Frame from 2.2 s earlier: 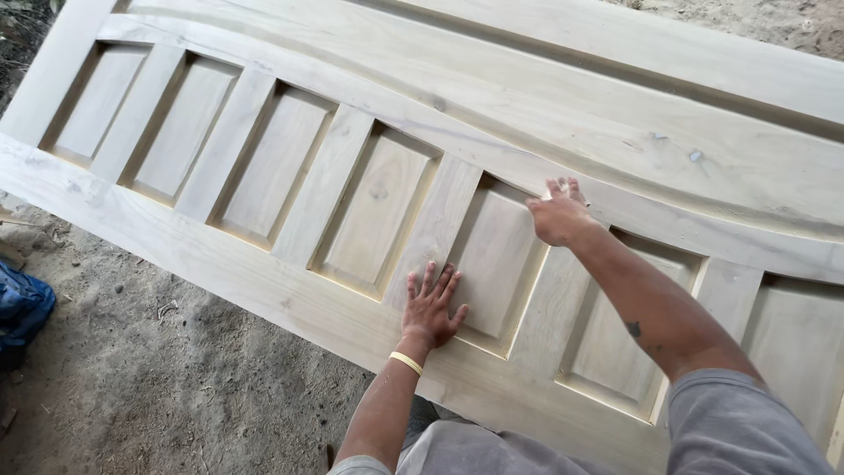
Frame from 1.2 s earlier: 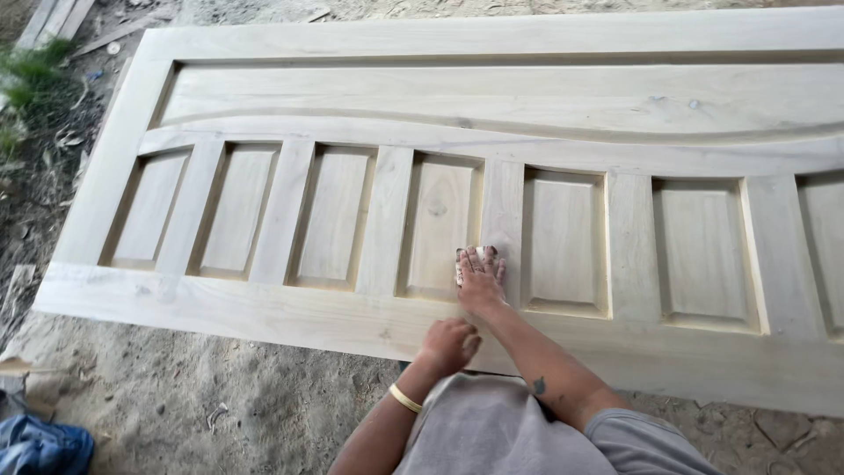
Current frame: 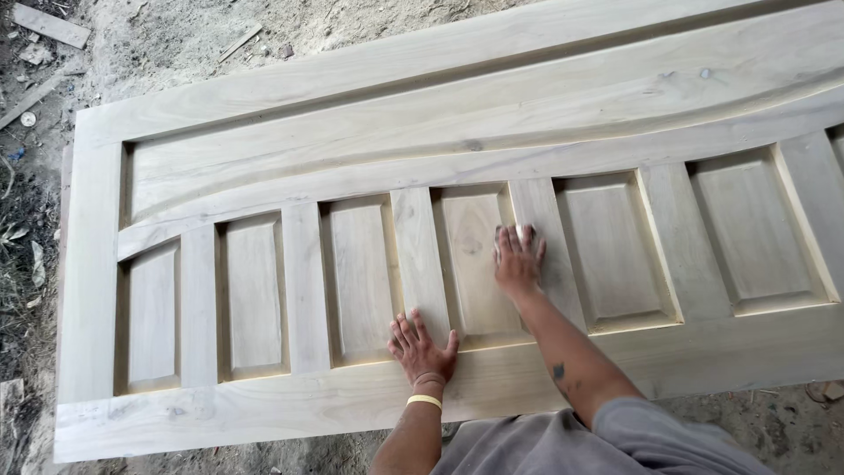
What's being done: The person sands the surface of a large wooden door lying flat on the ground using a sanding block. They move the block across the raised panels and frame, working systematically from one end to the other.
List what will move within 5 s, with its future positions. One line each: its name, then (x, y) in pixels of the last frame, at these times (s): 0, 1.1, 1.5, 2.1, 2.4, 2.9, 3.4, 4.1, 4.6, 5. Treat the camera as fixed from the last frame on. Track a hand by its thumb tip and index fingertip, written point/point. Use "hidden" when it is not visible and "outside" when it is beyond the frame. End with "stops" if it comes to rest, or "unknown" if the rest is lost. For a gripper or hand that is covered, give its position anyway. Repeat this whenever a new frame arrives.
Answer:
small folded piece of sandpaper: (513, 241) (518, 238) (526, 280) (524, 321) (523, 288) (528, 311) (528, 311) (513, 244) (515, 251) (516, 305)
left hand: (451, 335)/(410, 310) (454, 336)/(413, 310) (453, 328)/(410, 301) (480, 346)/(434, 330) (530, 368)/(467, 353) (536, 365)/(469, 351) (535, 362)/(469, 345) (529, 363)/(463, 348) (520, 365)/(459, 357) (479, 390)/(421, 374)
right hand: (494, 255)/(503, 231) (499, 247)/(511, 224) (507, 292)/(518, 267) (547, 325)/(538, 322) (544, 271)/(538, 275) (545, 303)/(538, 308) (540, 302)/(536, 309) (529, 255)/(520, 258) (524, 267)/(519, 260) (526, 316)/(528, 311)

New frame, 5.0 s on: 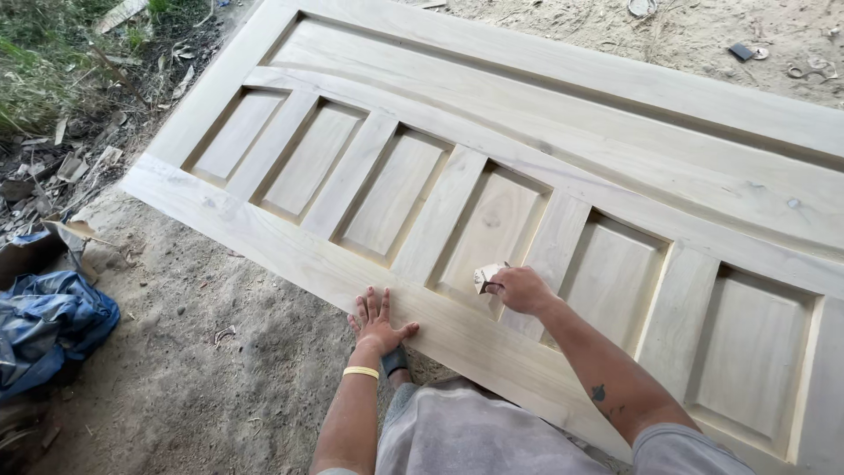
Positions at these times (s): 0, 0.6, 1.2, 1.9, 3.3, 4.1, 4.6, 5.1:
small folded piece of sandpaper: (489, 278) (463, 306) (440, 302) (446, 274) (485, 217) (442, 271) (449, 258) (387, 236)
left hand: (418, 320)/(385, 283) (374, 324)/(359, 277) (367, 330)/(357, 278) (372, 324)/(363, 273) (380, 333)/(372, 279) (381, 253)/(386, 206) (381, 256)/(384, 204) (385, 230)/(398, 233)
right hand: (491, 290)/(496, 290) (448, 310)/(454, 314) (430, 307)/(430, 303) (413, 284)/(442, 265) (465, 218)/(483, 204) (421, 281)/(438, 264) (433, 261)/(448, 243) (374, 249)/(392, 234)

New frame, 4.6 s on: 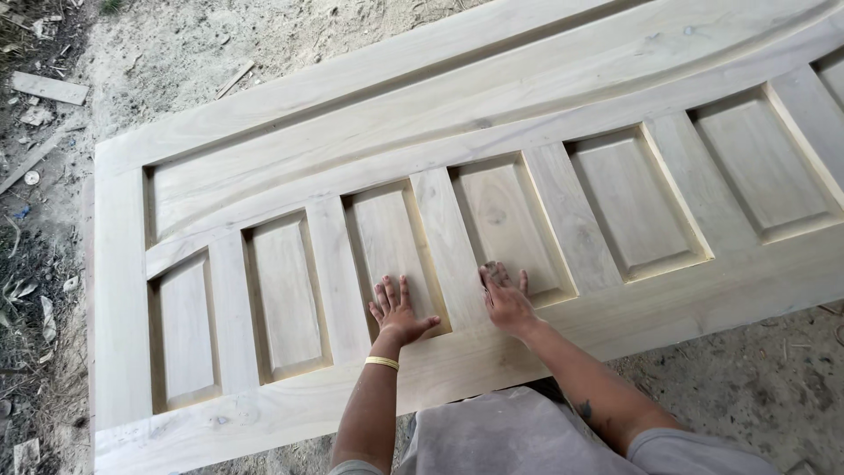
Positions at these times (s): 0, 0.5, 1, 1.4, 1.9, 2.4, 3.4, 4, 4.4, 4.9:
small folded piece of sandpaper: (493, 274) (443, 303) (494, 294) (471, 222) (465, 216) (462, 189) (489, 265) (485, 283) (475, 236) (469, 229)
left hand: (439, 323)/(400, 276) (435, 298)/(442, 291) (453, 314)/(429, 281) (435, 333)/(409, 294) (435, 327)/(408, 290) (435, 323)/(410, 288) (439, 318)/(412, 284) (428, 326)/(408, 296) stops
right hand: (483, 289)/(480, 263) (451, 325)/(447, 298) (484, 291)/(497, 289) (465, 226)/(470, 226) (463, 223)/(467, 223) (458, 190)/(461, 190) (485, 266)/(492, 261) (483, 313)/(490, 294) (462, 255)/(470, 230) (456, 242)/(466, 217)

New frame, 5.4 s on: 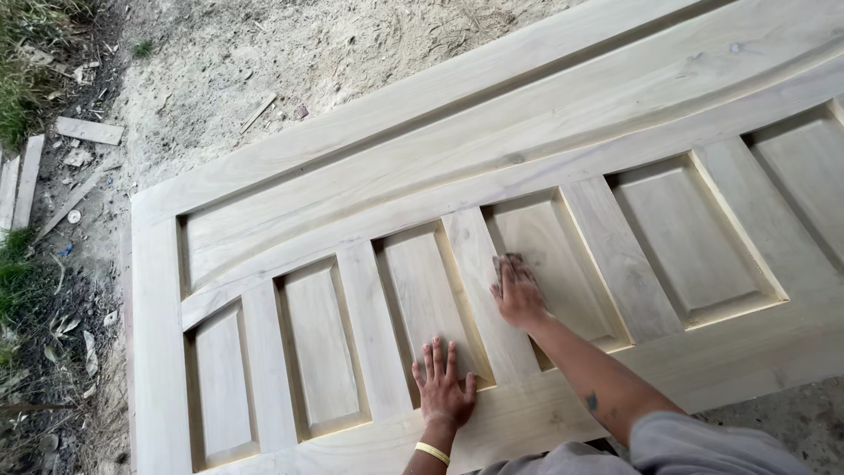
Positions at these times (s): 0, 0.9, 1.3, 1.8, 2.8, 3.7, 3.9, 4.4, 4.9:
small folded piece of sandpaper: (508, 265) (532, 312) (547, 314) (525, 249) (598, 319) (568, 324) (554, 319) (579, 308) (574, 325)
left hand: (471, 382)/(449, 348) (474, 385)/(452, 350) (470, 371)/(453, 341) (533, 368)/(484, 361) (553, 370)/(501, 359) (558, 372)/(505, 361) (555, 362)/(504, 351) (553, 363)/(504, 350) (587, 347)/(572, 332)
right hand: (494, 292)/(506, 263) (520, 330)/(522, 300) (553, 339)/(538, 306) (527, 266)/(509, 244) (616, 329)/(583, 324) (586, 335)/(555, 332) (576, 325)/(544, 327) (591, 325)/(560, 324) (585, 331)/(564, 330)

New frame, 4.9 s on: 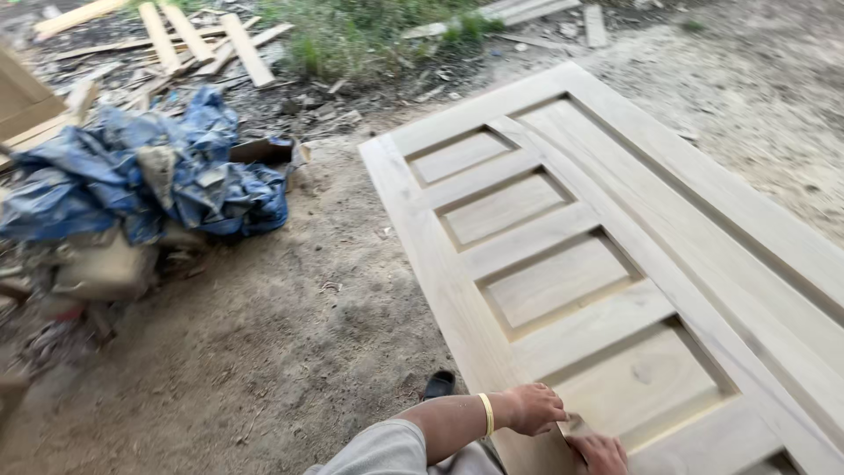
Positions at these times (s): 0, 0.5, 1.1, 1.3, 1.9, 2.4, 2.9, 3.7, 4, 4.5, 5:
small folded piece of sandpaper: (575, 427) (544, 454) (545, 428) (553, 458) (547, 434) (557, 470) (545, 455) (553, 468) (516, 381) (534, 389) (565, 467)
left hand: (556, 436)/(567, 424) (525, 450)/(531, 447) (528, 443)/(539, 458) (528, 445)/(542, 468) (525, 446)/(538, 460) (523, 443)/(547, 469) (523, 437)/(543, 466) (527, 455)/outside (508, 375)/(510, 376) (519, 377)/(514, 381) (506, 377)/(534, 350)
right hand: (570, 442)/(566, 421) outside outside outside outside outside outside outside outside outside outside

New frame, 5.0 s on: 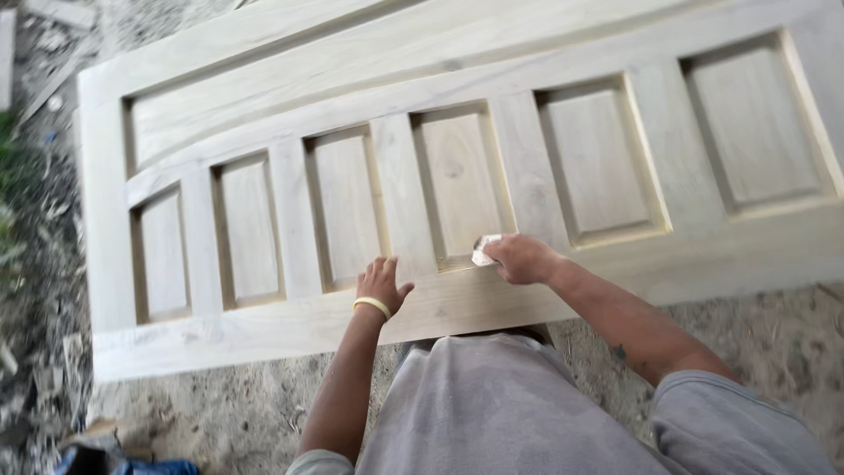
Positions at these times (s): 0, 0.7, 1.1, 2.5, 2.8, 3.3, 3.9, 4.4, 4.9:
small folded piece of sandpaper: (489, 249) (532, 219) (514, 158) (458, 272) (465, 269) (452, 169) (462, 205) (438, 287) (403, 270)
left hand: (414, 281)/(395, 250) (418, 292)/(387, 273) (455, 290)/(404, 257) (391, 320)/(387, 300) (368, 323)/(362, 307) (422, 304)/(416, 288) (376, 307)/(369, 298) (364, 307)/(367, 299) (368, 332)/(334, 313)
right hand: (503, 263)/(497, 258) (529, 239)/(513, 220) (499, 175)/(502, 154) (438, 276)/(444, 257) (446, 277)/(453, 256) (431, 171)/(438, 148) (444, 214)/(450, 189) (436, 301)/(430, 281) (419, 286)/(393, 284)

